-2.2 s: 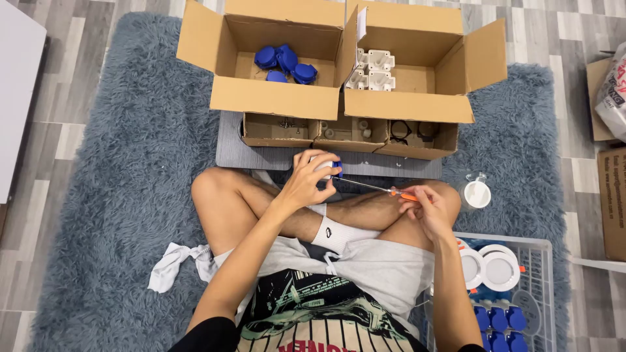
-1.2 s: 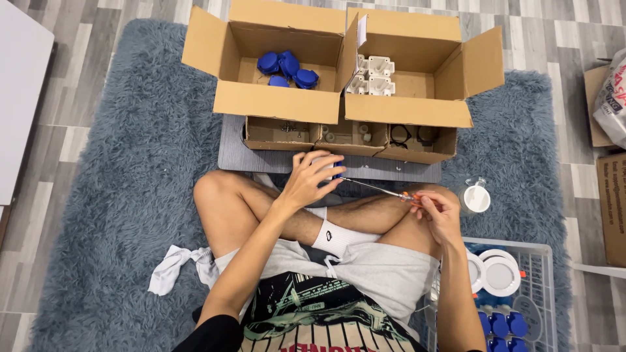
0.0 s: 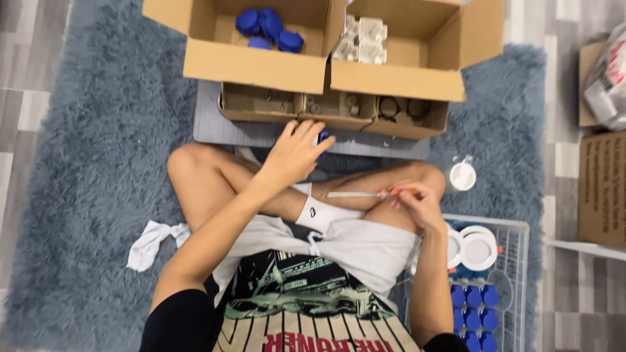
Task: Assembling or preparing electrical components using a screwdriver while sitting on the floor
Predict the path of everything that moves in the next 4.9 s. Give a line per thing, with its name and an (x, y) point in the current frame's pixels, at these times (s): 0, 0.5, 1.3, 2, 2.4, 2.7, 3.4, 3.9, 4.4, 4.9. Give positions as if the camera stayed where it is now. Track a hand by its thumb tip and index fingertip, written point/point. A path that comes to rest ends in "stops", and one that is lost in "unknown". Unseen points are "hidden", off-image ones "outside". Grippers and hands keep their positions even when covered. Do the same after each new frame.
orange-handled screwdriver: (377, 195) (358, 204) (357, 224) (363, 223) (363, 223) (363, 223) (349, 219) (362, 220) (352, 208) (353, 209)
blue and black lidded socket: (322, 140) (326, 129) (320, 138) (324, 161) (334, 175) (315, 160) (299, 157) (284, 165) (285, 176) (287, 181)
black rubber gasket ring: hidden hidden hidden (327, 162) (340, 174) (404, 156) hidden hidden hidden hidden
left hand: (312, 162)/(333, 137) (318, 154)/(333, 136) (327, 155)/(329, 136) (339, 186)/(316, 157) (345, 198)/(331, 176) (336, 179)/(312, 160) (281, 157)/(299, 134) (264, 156)/(286, 154) (290, 170)/(291, 167) (296, 177)/(297, 173)
right hand: (401, 191)/(395, 186) (372, 206)/(369, 199) (377, 232)/(365, 227) (368, 179)/(366, 166) (352, 161)/(345, 160) (421, 150)/(414, 149) (343, 225)/(354, 215) (366, 227)/(367, 220) (365, 224)/(364, 208) (366, 225)/(366, 208)

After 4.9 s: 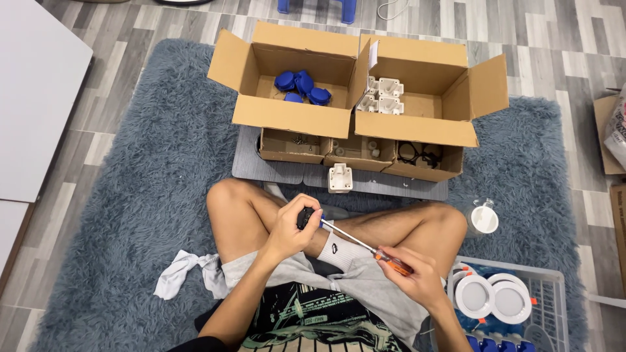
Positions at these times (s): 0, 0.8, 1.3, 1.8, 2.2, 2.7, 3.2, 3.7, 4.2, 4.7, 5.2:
orange-handled screwdriver: (370, 249) (366, 253) (359, 256) (356, 251) (354, 250) (353, 251) (356, 251) (354, 254) (348, 254) (351, 250) (355, 252)
blue and black lidded socket: (310, 218) (309, 216) (311, 221) (309, 216) (306, 213) (306, 211) (307, 210) (310, 215) (306, 211) (304, 206) (309, 208)
left hand: (318, 215)/(319, 212) (319, 214)/(319, 212) (321, 215)/(320, 217) (319, 209)/(318, 214) (316, 206)/(315, 206) (317, 206)/(316, 210) (320, 205)/(315, 205) (322, 209)/(319, 213) (320, 204)/(316, 210) (317, 201)/(314, 204) (322, 201)/(320, 206)
right hand: (382, 266)/(382, 250) (378, 271)/(375, 257) (371, 273)/(366, 266) (365, 269)/(366, 253) (366, 269)/(362, 258) (363, 269)/(363, 255) (364, 267)/(366, 252) (367, 268)/(357, 263) (362, 267)/(348, 272) (362, 269)/(358, 258) (367, 271)/(363, 261)

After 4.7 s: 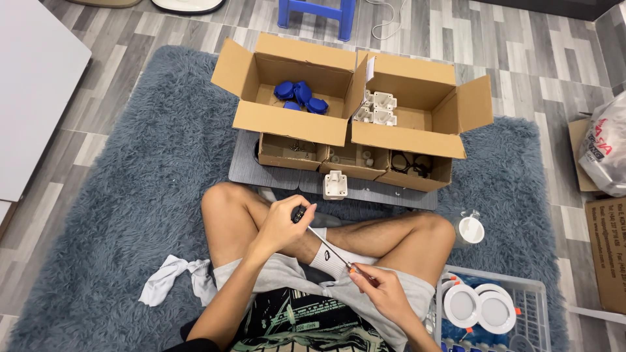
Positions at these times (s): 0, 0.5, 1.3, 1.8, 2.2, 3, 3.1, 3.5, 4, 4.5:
orange-handled screwdriver: (343, 260) (348, 262) (350, 263) (348, 264) (346, 266) (349, 260) (348, 262) (342, 261) (349, 280) (344, 272)
blue and black lidded socket: (299, 214) (304, 217) (304, 218) (304, 217) (305, 221) (307, 215) (308, 216) (300, 216) (284, 210) (325, 236)
left hand: (312, 209)/(309, 212) (317, 210)/(315, 215) (318, 213)/(314, 217) (319, 213)/(314, 216) (319, 215)/(313, 218) (321, 211)/(315, 214) (321, 211)/(315, 214) (310, 207)/(308, 212) (299, 223)/(294, 195) (323, 227)/(336, 227)
right hand: (354, 279)/(350, 269) (359, 281)/(355, 271) (359, 281)/(360, 267) (359, 283)/(355, 272) (357, 279)/(352, 275) (357, 279)/(358, 265) (356, 281)/(353, 270) (350, 279)/(349, 267) (359, 286)/(358, 277) (323, 263)/(343, 223)

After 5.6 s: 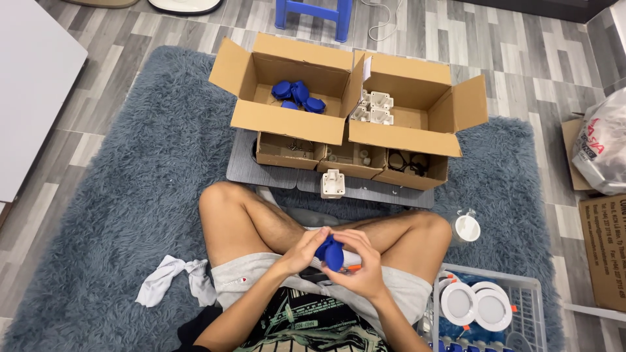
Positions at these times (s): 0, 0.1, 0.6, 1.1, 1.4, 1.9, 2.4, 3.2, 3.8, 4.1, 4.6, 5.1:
blue and black lidded socket: (330, 252) (330, 250) (332, 255) (339, 239) (338, 235) (315, 145) (313, 125) (310, 89) stops
left hand: (325, 230)/(335, 246) (326, 229)/(339, 240) (324, 231)/(335, 259) (337, 245)/(343, 224) (336, 249)/(345, 232) (328, 155)/(321, 137) (299, 138)/(301, 136) (325, 199)/(332, 167) (340, 201)/(333, 175) stops
right hand: (326, 270)/(335, 238) (323, 266)/(334, 235) (357, 248)/(345, 241) (336, 253)/(350, 226) (348, 253)/(354, 220) (378, 228)/(367, 211) (358, 210)/(366, 197) (355, 191)/(353, 189) (344, 184)/(343, 180) (339, 183)/(336, 180) (342, 182)/(339, 178) (330, 182)/(327, 179)

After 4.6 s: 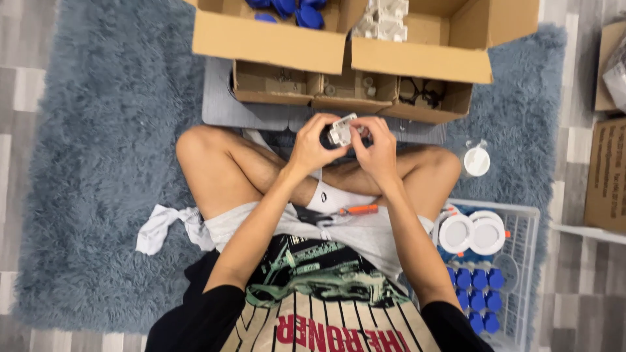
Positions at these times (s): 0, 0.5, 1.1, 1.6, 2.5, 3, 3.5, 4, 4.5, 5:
right hand: (353, 128)/(350, 125) (339, 128)/(336, 126) (338, 128)/(332, 125) (338, 128)/(332, 126) (337, 129)/(332, 129) (338, 129)/(332, 127) (338, 129)/(332, 124) (339, 130)/(334, 127) (353, 131)/(345, 128) (352, 128)/(350, 123)

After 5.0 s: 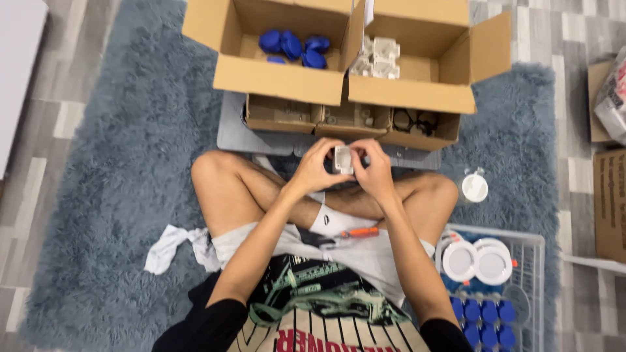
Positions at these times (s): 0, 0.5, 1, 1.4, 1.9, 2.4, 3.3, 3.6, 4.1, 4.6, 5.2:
right hand: (353, 151)/(350, 147) (349, 149)/(346, 148) (347, 152)/(344, 149) (366, 147)/(363, 144) (367, 149)/(364, 146) (346, 157)/(341, 155) (341, 157)/(338, 158) (341, 157)/(337, 159) (342, 156)/(338, 158) (343, 156)/(339, 158) (357, 149)/(353, 147)

